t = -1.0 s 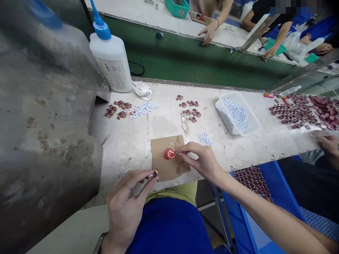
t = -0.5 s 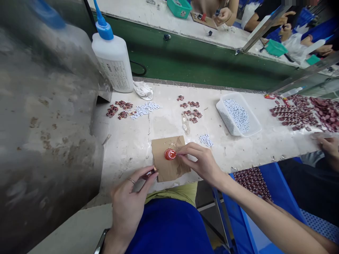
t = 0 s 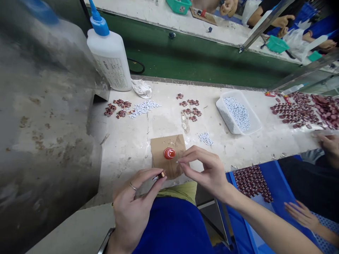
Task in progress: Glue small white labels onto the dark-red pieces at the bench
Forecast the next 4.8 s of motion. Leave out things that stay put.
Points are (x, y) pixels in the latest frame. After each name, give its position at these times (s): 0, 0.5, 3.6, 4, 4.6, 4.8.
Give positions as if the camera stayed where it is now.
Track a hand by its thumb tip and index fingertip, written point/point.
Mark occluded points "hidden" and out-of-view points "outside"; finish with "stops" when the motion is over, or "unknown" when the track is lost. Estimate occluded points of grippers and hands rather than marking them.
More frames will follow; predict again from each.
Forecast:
dark-red piece: (159, 176) (166, 180) hidden hidden (153, 182) (155, 177)
small white label: (177, 162) (170, 177) hidden hidden hidden hidden
small white label: hidden hidden hidden hidden (187, 147) (177, 153)
left hand: (160, 179)/(161, 173) (163, 184)/(166, 178) unknown
right hand: (181, 165)/(179, 165) (174, 181)/(171, 182) (198, 144)/(193, 145) (197, 146)/(195, 148) (190, 149)/(187, 148) (180, 155)/(178, 153)

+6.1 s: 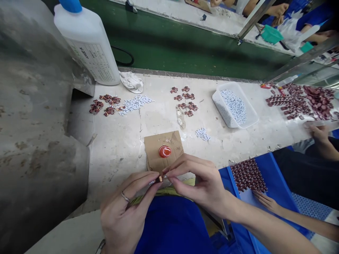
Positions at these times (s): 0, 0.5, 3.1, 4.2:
dark-red piece: (158, 180) (160, 176) (202, 108) (202, 108)
dark-red piece: hidden hidden (123, 193) (147, 177)
left hand: (155, 185)/(157, 178) (158, 181)/(161, 177) (125, 198)/(119, 193) (149, 181)/(151, 175)
right hand: (171, 180)/(168, 181) (173, 184)/(162, 180) (197, 148)/(189, 151) (175, 154)/(169, 154)

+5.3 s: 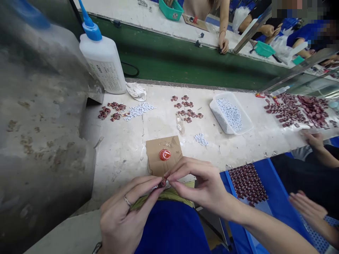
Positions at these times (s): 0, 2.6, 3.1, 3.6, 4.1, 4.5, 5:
dark-red piece: (161, 183) (125, 198) (144, 189) (153, 196) (156, 195) (158, 192) (163, 200)
small white label: hidden (177, 161) (168, 173) (162, 193) (161, 192) (165, 195) (170, 198)
left hand: (158, 189)/(162, 185) (130, 201)/(124, 197) (145, 191)/(148, 179) (152, 198)/(151, 194) (155, 198)/(155, 195) (157, 197)/(157, 193) (162, 200)/(159, 188)
right hand: (172, 185)/(168, 184) (183, 163)/(177, 164) (174, 176)/(170, 176) (169, 195)/(162, 195) (168, 197)/(161, 195) (170, 198)/(160, 193) (174, 213)/(167, 192)

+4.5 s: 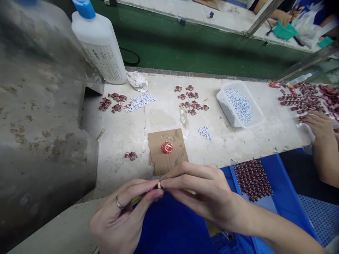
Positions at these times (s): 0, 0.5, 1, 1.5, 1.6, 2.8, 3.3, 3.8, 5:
dark-red piece: (158, 186) (163, 194) (186, 226) (219, 145) (216, 132) hidden hidden hidden hidden
small white label: (165, 189) (170, 192) (194, 223) hidden hidden hidden hidden hidden hidden
large bunch of dark-red pieces: (192, 104) (192, 104) (192, 104) (192, 104) (192, 104) (201, 97) (187, 61) (231, 69) (231, 69)
left hand: (157, 189)/(157, 187) (162, 193)/(158, 181) (177, 224)/(181, 215) (199, 199)/(203, 187) (202, 196)/(202, 186) unknown
right hand: (170, 192)/(160, 187) (174, 207)/(167, 186) (196, 243)/(187, 226) (222, 149)/(216, 145) (219, 131)/(214, 130) (199, 120)/(191, 114) (187, 78)/(183, 76) (187, 105)/(176, 103) outside/(140, 222)

